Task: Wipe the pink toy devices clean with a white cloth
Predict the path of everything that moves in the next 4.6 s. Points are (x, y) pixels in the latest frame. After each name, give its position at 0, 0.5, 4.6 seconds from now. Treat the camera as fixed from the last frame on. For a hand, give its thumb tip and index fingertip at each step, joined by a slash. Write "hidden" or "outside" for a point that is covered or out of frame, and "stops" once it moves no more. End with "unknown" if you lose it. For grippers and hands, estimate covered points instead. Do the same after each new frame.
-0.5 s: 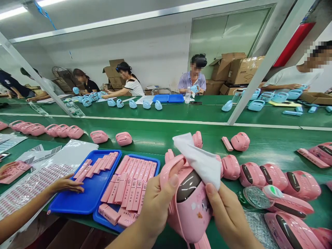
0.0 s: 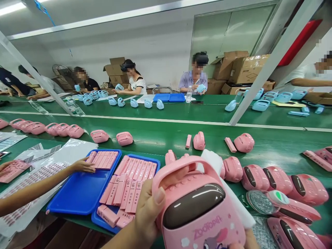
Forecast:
pink toy speaker with handle: (197, 211) (190, 203) (195, 203)
left hand: (165, 190)/(190, 175) (175, 186)/(194, 180) (187, 206)/(204, 188)

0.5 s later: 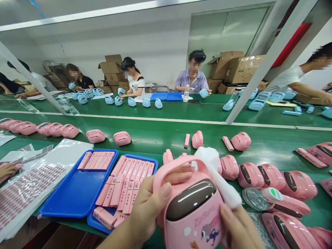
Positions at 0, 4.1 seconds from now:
left hand: (175, 189)/(194, 182) (187, 208)/(205, 190)

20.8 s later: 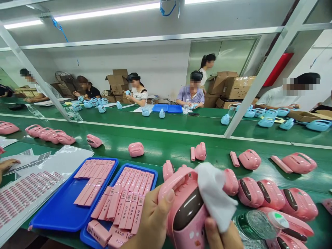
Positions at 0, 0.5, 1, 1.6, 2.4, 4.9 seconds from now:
white cloth: (215, 192) (196, 203) (173, 216) (224, 178) (213, 173) (241, 185)
pink toy speaker with handle: (186, 210) (193, 217) (186, 181) (194, 192) (198, 210) (182, 182)
left hand: (175, 187)/(187, 181) (165, 185)/(183, 178) (172, 170)/(178, 164) (172, 168)/(192, 169) (179, 188)/(191, 177) (160, 171)/(175, 170)

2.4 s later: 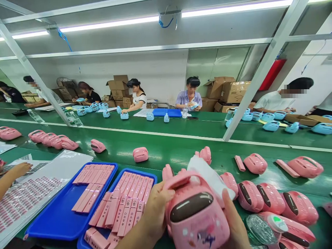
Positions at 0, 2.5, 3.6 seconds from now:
white cloth: (210, 176) (237, 188) hidden
pink toy speaker with handle: (196, 213) (180, 185) (181, 193)
left hand: (177, 191)/(188, 180) (159, 174)/(173, 174) (179, 194)/(174, 177)
right hand: (220, 190)/(201, 184) (231, 183)/(225, 174) unknown

